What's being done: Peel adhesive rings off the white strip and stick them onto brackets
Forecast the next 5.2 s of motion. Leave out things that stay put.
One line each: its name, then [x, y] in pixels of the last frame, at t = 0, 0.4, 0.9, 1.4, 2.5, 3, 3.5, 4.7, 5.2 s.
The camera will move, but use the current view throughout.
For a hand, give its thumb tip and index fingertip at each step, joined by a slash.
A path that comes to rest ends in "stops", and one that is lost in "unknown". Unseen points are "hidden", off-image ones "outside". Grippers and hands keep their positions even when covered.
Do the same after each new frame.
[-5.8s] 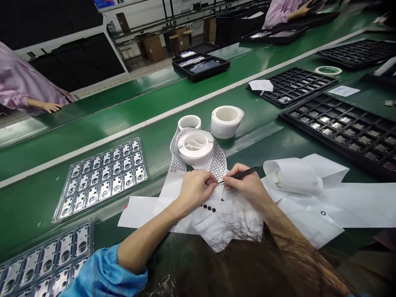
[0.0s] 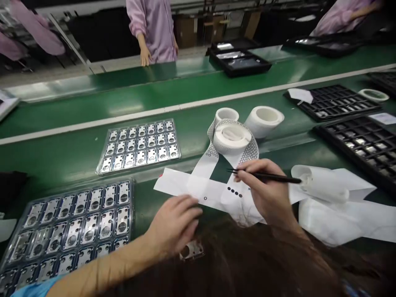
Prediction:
black tweezers: [265, 176] [242, 161] [234, 161] [232, 162] [231, 162] [231, 163] [232, 162] [232, 162] [238, 163]
right hand: [238, 173]/[247, 176] [225, 158]/[229, 159] [220, 158]/[223, 160] [218, 158]/[221, 161] [219, 159]/[221, 162] [219, 159]/[221, 162] [220, 159]/[222, 162] stops

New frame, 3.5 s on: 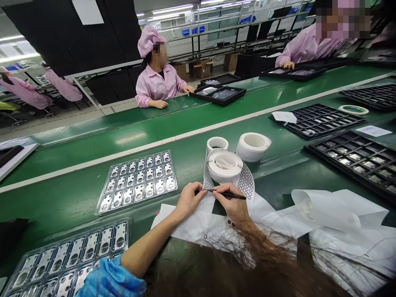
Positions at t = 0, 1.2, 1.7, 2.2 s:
black tweezers: [228, 194] [228, 194] [233, 195] outside
left hand: [206, 190]/[204, 193] [206, 192]/[205, 193] [206, 193]/[207, 189] outside/[205, 281]
right hand: [215, 191]/[218, 194] [215, 191]/[218, 194] [216, 192]/[221, 195] outside

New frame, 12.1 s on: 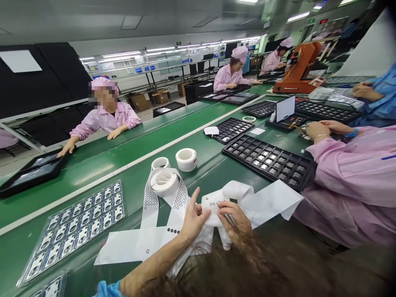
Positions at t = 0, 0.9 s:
black tweezers: [228, 219] [238, 218]
left hand: [214, 209]/[208, 196] [216, 206]/[213, 203]

